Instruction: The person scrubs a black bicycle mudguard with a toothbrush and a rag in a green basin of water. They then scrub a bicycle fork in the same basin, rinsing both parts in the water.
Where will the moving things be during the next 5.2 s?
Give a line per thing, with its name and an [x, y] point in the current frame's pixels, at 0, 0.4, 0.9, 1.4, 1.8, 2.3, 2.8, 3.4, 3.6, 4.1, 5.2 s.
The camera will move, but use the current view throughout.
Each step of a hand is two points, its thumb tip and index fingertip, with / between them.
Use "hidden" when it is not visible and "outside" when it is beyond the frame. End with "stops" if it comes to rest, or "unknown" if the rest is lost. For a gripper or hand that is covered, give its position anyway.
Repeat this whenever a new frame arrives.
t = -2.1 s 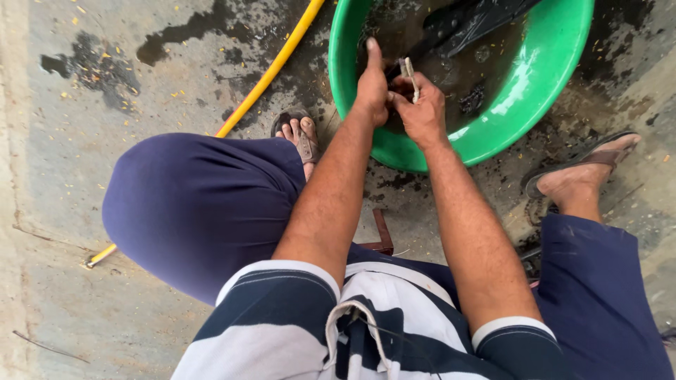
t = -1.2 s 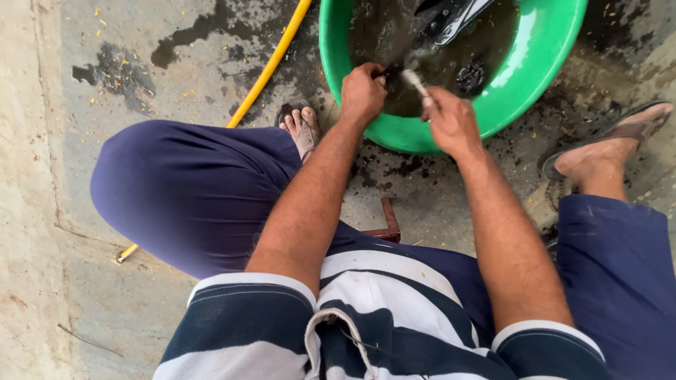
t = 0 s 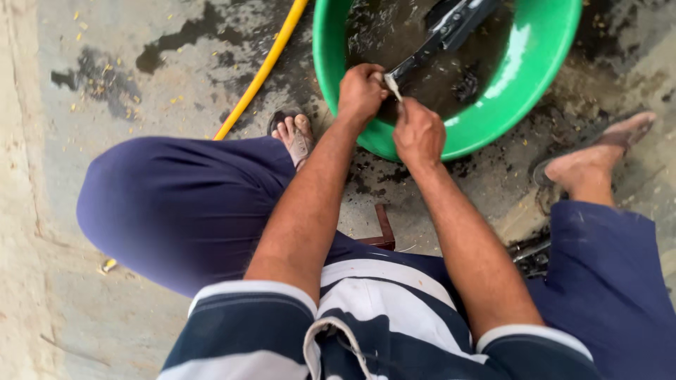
black bicycle mudguard: [456, 23] [458, 27] [457, 20] [460, 20] [461, 22] [457, 19] outside outside outside outside outside
white and orange toothbrush: [398, 96] [404, 82] [412, 93] [402, 82] [415, 119] [421, 111] [469, 133] [456, 104] stops
dark wet rag: [467, 87] [467, 87] [467, 87] [467, 87] [467, 87] [467, 87] [467, 87] [410, 68] [418, 105] hidden [426, 79]
left hand: [381, 76]/[386, 74] [385, 78]/[389, 71] [387, 76]/[395, 66] [387, 73]/[398, 70] [394, 63]/[406, 71] [404, 56]/[409, 77] [395, 80]/[380, 70] [399, 86]/[401, 79] [399, 61]/[391, 56] [463, 102]/[450, 73] [422, 97]/[418, 86]
right hand: [401, 98]/[399, 96] [405, 96]/[404, 92] [420, 101]/[416, 100] [413, 96]/[411, 91] [427, 121]/[421, 115] [420, 110]/[419, 107] [421, 112]/[429, 110] [409, 87]/[410, 72] [421, 98]/[424, 82] [651, 35]/[665, 20] outside

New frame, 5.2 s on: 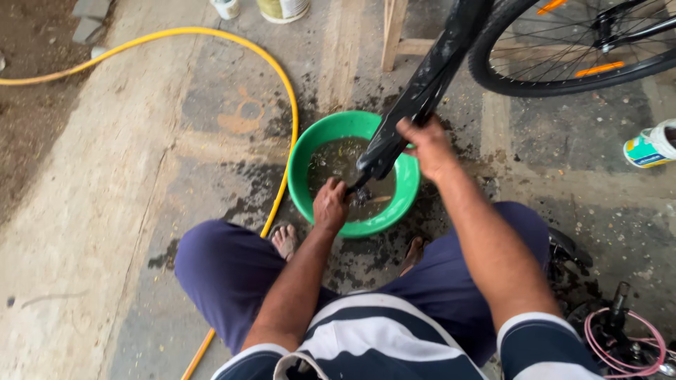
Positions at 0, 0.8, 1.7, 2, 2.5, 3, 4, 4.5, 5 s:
black bicycle mudguard: [433, 79] [415, 71] [594, 245] [585, 281] [593, 250] stops
left hand: [352, 197]/[345, 191] [352, 198]/[354, 193] [336, 213]/[335, 196] [340, 213]/[338, 198] [385, 187]/[381, 174] [404, 167]/[406, 157] [348, 125]/[347, 123] unknown
right hand: [406, 121]/[409, 112] [376, 151]/[413, 115] [580, 245]/[624, 245] [560, 297]/[618, 291] [653, 141]/[573, 106] [468, 133]/[411, 109] [428, 127]/[418, 119] [380, 194]/[388, 176] [353, 223]/[350, 212]

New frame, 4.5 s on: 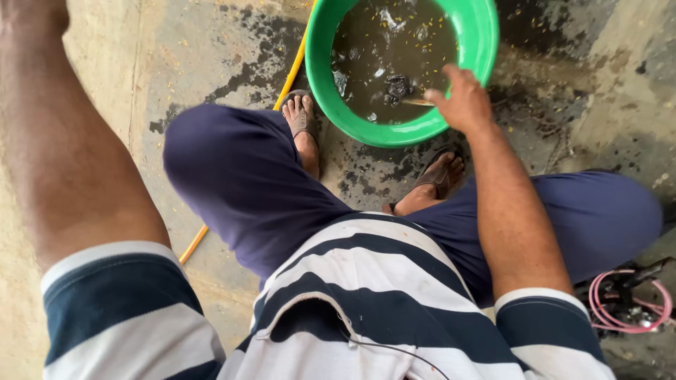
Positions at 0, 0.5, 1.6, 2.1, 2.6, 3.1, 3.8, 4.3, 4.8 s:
dark wet rag: [396, 89] [396, 95] [414, 87] [423, 88] [440, 50] [457, 29] [476, 34] [476, 35] [570, 50]
small metal bolt: hidden hidden [402, 85] [397, 71] [428, 67] [443, 59] [467, 54] [465, 49] [546, 80]
right hand: [430, 92]/[449, 66] [385, 119]/[385, 105] [415, 98]/[419, 81] [425, 103]/[433, 84] [438, 66]/[440, 55] [463, 38]/[462, 29] [481, 38]/[481, 30] [475, 40]/[483, 44] [553, 75]/[558, 71]

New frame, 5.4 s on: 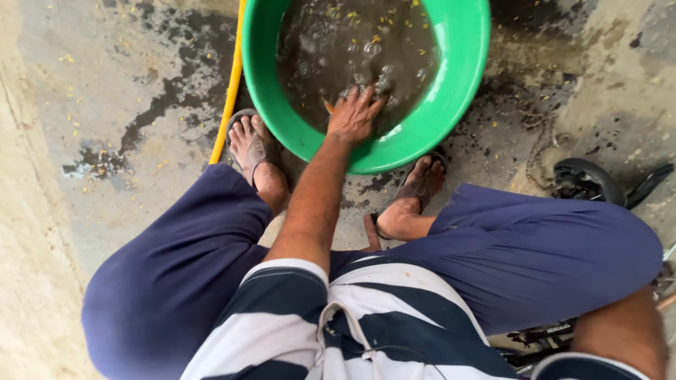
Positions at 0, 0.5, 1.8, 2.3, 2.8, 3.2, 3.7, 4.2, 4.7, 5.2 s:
white and orange toothbrush: [327, 106] [327, 106] [359, 66] [356, 67] [379, 68] [366, 79] [377, 105] [352, 48] [379, 86] [367, 44]
dark wet rag: [566, 85] [555, 96] [357, 80] stops
small black bicycle fitting: hidden [373, 72] [384, 66] [376, 64] [379, 59] [384, 40] [368, 30] [388, 41] [368, 36] [376, 47]
left hand: [365, 115]/[382, 95] [378, 67]/[377, 52] [387, 46]/[394, 51] [388, 43]/[388, 56] [392, 51]/[393, 56] [388, 55]/[390, 25] [363, 41]/[370, 14] [383, 51]/[389, 28] [365, 48]/[373, 19] [372, 52]/[375, 32]
right hand: [581, 236]/[586, 229] [565, 120]/[559, 91] [423, 81]/[415, 63] [425, 76]/[419, 64] [425, 77]/[422, 65] [416, 83]/[403, 93] [405, 121]/[404, 116] [410, 71]/[403, 53] [409, 105]/[405, 99] [426, 68]/[420, 55]

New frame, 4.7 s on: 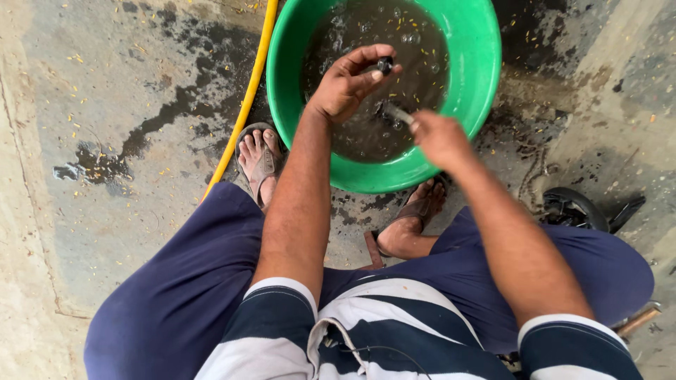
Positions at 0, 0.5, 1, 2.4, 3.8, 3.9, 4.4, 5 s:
white and orange toothbrush: [408, 119] [422, 89] [415, 117] [414, 93] hidden hidden hidden [315, 100]
dark wet rag: [387, 111] [387, 111] [387, 111] [387, 111] [427, 94] [416, 101] [401, 134] [421, 98]
small black bicycle fitting: [384, 65] [390, 75] [394, 65] [390, 78] [397, 72] [397, 67] [386, 69] [411, 71]
left hand: [381, 76]/[390, 50] [386, 80]/[389, 61] [392, 79]/[399, 40] [399, 96]/[405, 50] [410, 74]/[406, 73] [405, 69]/[398, 75] [392, 69]/[389, 69] [417, 75]/[412, 77]
right hand: [415, 131]/[411, 125] [438, 100]/[433, 87] [415, 121]/[408, 121] [431, 96]/[427, 92] [436, 97]/[438, 81] [418, 105]/[421, 88] [416, 130]/[409, 111] [434, 83]/[430, 69]

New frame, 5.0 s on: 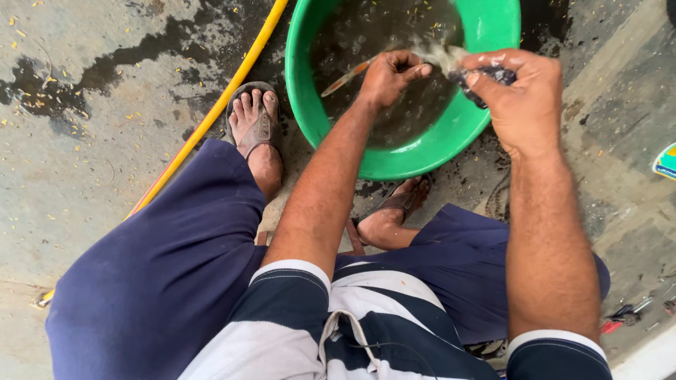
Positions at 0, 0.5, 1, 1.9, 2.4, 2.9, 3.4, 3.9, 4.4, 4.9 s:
dark wet rag: [486, 82] [420, 103] [425, 124] [405, 116] [439, 114] [513, 80] hidden hidden hidden hidden
small black bicycle fitting: [425, 62] [406, 44] [406, 52] [393, 49] [408, 65] [435, 55] [439, 73] [542, 137] [669, 217] [461, 301]
left hand: [431, 67]/[423, 69] [412, 48]/[414, 42] [411, 53]/[411, 44] [391, 28]/[403, 40] [416, 53]/[414, 60] [431, 46]/[427, 63] [437, 62]/[434, 73] [369, 95]/[365, 54] [370, 97]/[376, 55] [360, 82]/[380, 44]
right hand: [466, 76]/[467, 60] [409, 95]/[415, 83] [411, 106]/[414, 101] [398, 123]/[408, 96] [420, 109]/[425, 103] [495, 72]/[481, 62] [427, 88]/[447, 54] [414, 90]/[433, 81] [638, 218]/[670, 213] [456, 293]/[461, 296]

